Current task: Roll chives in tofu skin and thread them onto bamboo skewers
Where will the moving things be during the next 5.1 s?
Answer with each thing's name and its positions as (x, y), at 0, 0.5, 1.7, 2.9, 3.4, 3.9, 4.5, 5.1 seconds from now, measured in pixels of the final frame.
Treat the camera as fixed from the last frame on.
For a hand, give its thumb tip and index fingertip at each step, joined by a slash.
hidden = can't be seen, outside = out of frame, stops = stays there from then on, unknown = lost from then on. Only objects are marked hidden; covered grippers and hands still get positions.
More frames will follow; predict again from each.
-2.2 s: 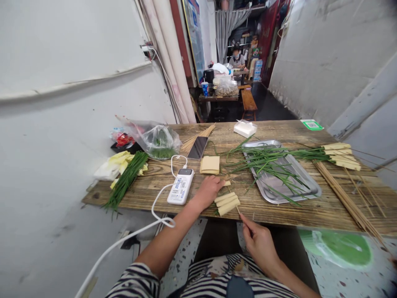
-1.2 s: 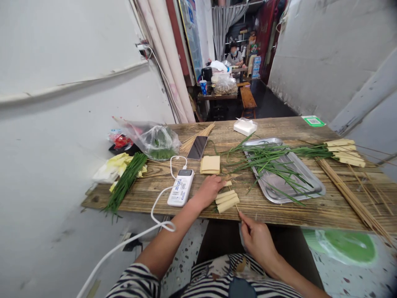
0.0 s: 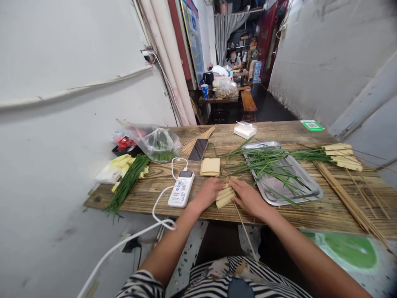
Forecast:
bamboo skewer: hidden hidden hidden hidden hidden (277, 233) (243, 227) (241, 228)
left hand: (223, 187)/(223, 193) (223, 189)/(225, 189) (218, 199)/(221, 190) (219, 200)/(220, 189) (220, 200)/(220, 187) (222, 201)/(220, 189) (217, 202)/(218, 190) (218, 202)/(219, 191)
right hand: (235, 198)/(229, 184) (231, 200)/(226, 186) (231, 203)/(225, 187) (364, 210)/(360, 207) unknown

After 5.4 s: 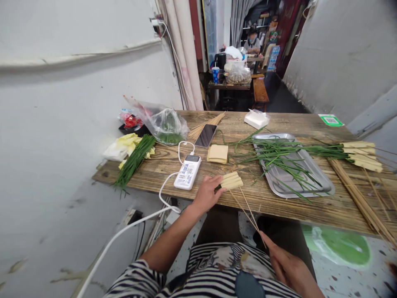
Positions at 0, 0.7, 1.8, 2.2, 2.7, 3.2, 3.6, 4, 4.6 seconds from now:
bamboo skewer: (247, 215) (240, 207) (238, 205) (237, 204) (235, 203) (234, 201) (233, 200) (232, 198) (230, 195)
right hand: (274, 256)/(263, 232) (247, 218)/(239, 205) (247, 219)/(239, 206) (245, 218)/(238, 205) (245, 218)/(237, 204) (243, 216)/(236, 202) (243, 214)/(235, 199) (242, 213)/(234, 198) (238, 206)/(232, 195)

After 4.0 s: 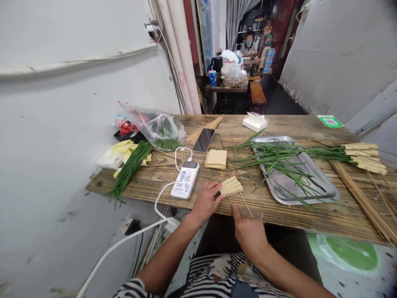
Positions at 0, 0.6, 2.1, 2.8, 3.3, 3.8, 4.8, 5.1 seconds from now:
skewered tofu skin rolls: (231, 187) (230, 186) (230, 185) (231, 184) (229, 183) (228, 185) (314, 131) (309, 129)
bamboo skewer: (233, 206) (230, 203) (235, 208) (234, 204) (230, 200) (241, 213) (327, 142) (318, 139)
left hand: (224, 194)/(226, 185) (224, 194)/(226, 185) (226, 195)/(224, 183) (225, 194)/(229, 185) (225, 193)/(229, 184) (226, 197)/(225, 187) (216, 193)/(215, 180) unknown
right hand: (243, 222)/(234, 205) (238, 215)/(232, 203) (242, 215)/(242, 217) (244, 219)/(238, 219) (238, 211)/(234, 213) (258, 234)/(256, 231) (332, 148)/(326, 154) (328, 145)/(325, 147)

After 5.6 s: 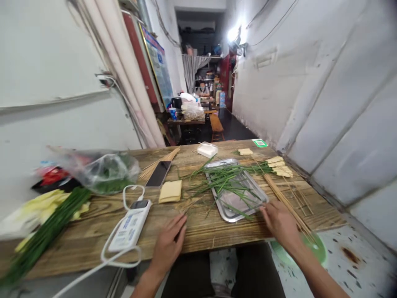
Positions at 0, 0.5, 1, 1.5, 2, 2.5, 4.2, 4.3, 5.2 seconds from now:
tofu skin sheet: (171, 190) (171, 190) (167, 189) (165, 189) (171, 177) (177, 214) (184, 218) stops
left hand: (183, 227)/(187, 218) (173, 244)/(181, 234) (170, 243)/(177, 233) (170, 243)/(177, 234) (161, 244)/(166, 229) (183, 241)/(184, 221) (217, 183)/(221, 178) (218, 180)/(221, 174) (231, 171)/(229, 176)
right hand: (262, 209)/(263, 210) (203, 241)/(200, 244) (171, 192)/(170, 192) (171, 188)/(172, 191) (179, 188)/(177, 189) (191, 227)/(180, 225) (251, 151)/(251, 154) unknown

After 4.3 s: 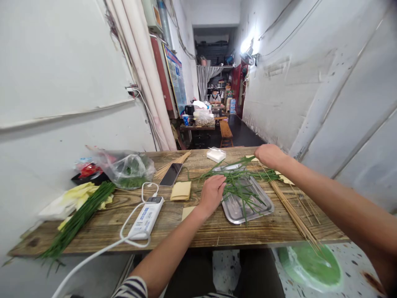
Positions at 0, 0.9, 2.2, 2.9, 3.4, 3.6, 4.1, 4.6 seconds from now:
small bunch of chives: (238, 166) (237, 171) (213, 167) (240, 177) (242, 182) (244, 188) (246, 191) (247, 196)
left hand: (225, 182)/(228, 178) (237, 175)/(236, 180) (217, 164)/(218, 166) (240, 181)/(241, 189) (245, 185)/(242, 191) (245, 189)/(244, 197) (247, 196)/(243, 204) (244, 197)/(244, 206)

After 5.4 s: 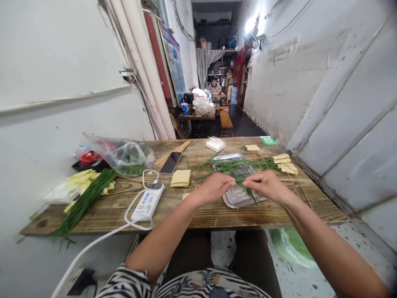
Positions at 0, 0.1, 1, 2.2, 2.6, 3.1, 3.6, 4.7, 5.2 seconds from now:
small bunch of chives: (241, 183) (235, 179) (235, 177) (228, 178) (221, 182) (215, 184) (196, 195) (192, 202) (192, 202)
left hand: (236, 183)/(229, 194) (233, 180)/(228, 191) (237, 180)/(235, 189) (226, 175)/(230, 180) (219, 174)/(222, 168) (215, 184)/(218, 173) (199, 200)/(206, 190) (188, 204)/(193, 206) (188, 206)/(192, 206)
right hand: (243, 182)/(249, 189) (250, 173)/(250, 178) (238, 180)/(236, 168) (232, 185)/(229, 188) (217, 186)/(212, 187) (218, 190)/(215, 189) (197, 199)/(195, 205) (195, 208)/(194, 206) (194, 207)/(195, 206)

